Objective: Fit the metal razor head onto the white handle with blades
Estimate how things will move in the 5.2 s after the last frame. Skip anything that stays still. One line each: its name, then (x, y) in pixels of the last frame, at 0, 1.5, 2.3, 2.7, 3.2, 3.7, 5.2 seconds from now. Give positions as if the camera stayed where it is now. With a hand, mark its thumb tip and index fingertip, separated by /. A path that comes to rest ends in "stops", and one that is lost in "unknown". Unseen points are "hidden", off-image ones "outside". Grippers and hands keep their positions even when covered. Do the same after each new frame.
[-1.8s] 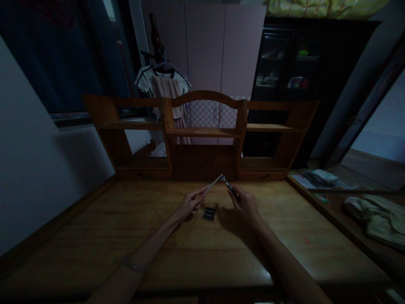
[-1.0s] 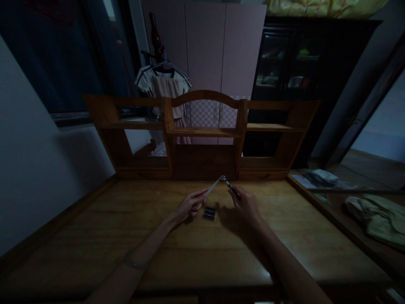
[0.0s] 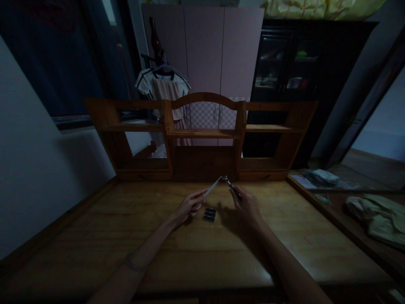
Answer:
white toothbrush with dark bristles: (208, 191) (206, 187) (207, 187) (207, 189) (207, 187) (206, 189) (179, 205)
left hand: (204, 197)/(209, 190) (203, 194)/(206, 186) (204, 194)/(206, 186) (205, 196)/(207, 188) (204, 195)/(207, 187) (204, 195)/(208, 188) (183, 204)/(184, 205)

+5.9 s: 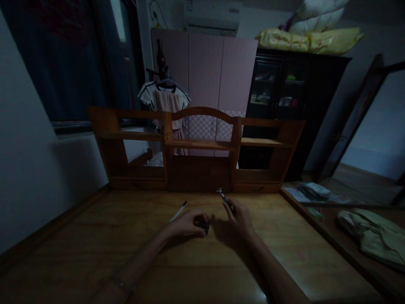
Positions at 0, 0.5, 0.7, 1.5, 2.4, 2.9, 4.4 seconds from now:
metal and black razor handle: (227, 202) (227, 201) (226, 201) (218, 208) (217, 214) (217, 217) (214, 220)
razor blade head: hidden hidden hidden (198, 206) (201, 213) (202, 217) (202, 219)
left hand: (206, 236)/(209, 223) (206, 235)/(205, 230) (206, 235)/(205, 230) (199, 207)/(199, 207) (201, 214)/(205, 208) (201, 217)/(204, 214) (202, 219)/(205, 217)
right hand: (227, 204)/(224, 204) (226, 205)/(224, 204) (225, 205)/(223, 203) (218, 211)/(216, 212) (216, 212)/(218, 222) (213, 215)/(219, 224) (211, 218)/(217, 226)

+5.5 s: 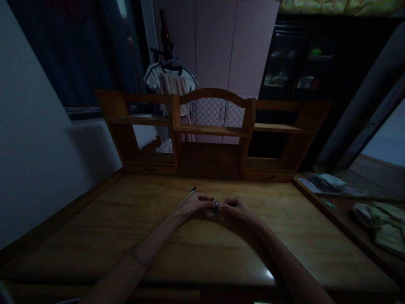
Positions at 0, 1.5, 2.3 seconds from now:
razor blade head: (213, 203) (211, 198) (211, 196)
left hand: (215, 204)/(215, 203) (212, 196)/(213, 195) (210, 194)/(213, 193)
right hand: (222, 205)/(225, 213) (224, 202)/(224, 203) (226, 200)/(222, 198)

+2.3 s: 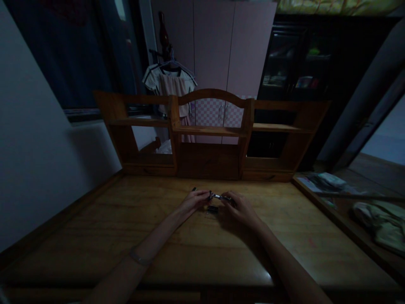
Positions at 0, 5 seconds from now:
metal and black razor handle: (225, 199) (322, 225)
left hand: (210, 195)/(212, 194) (198, 182)/(198, 191)

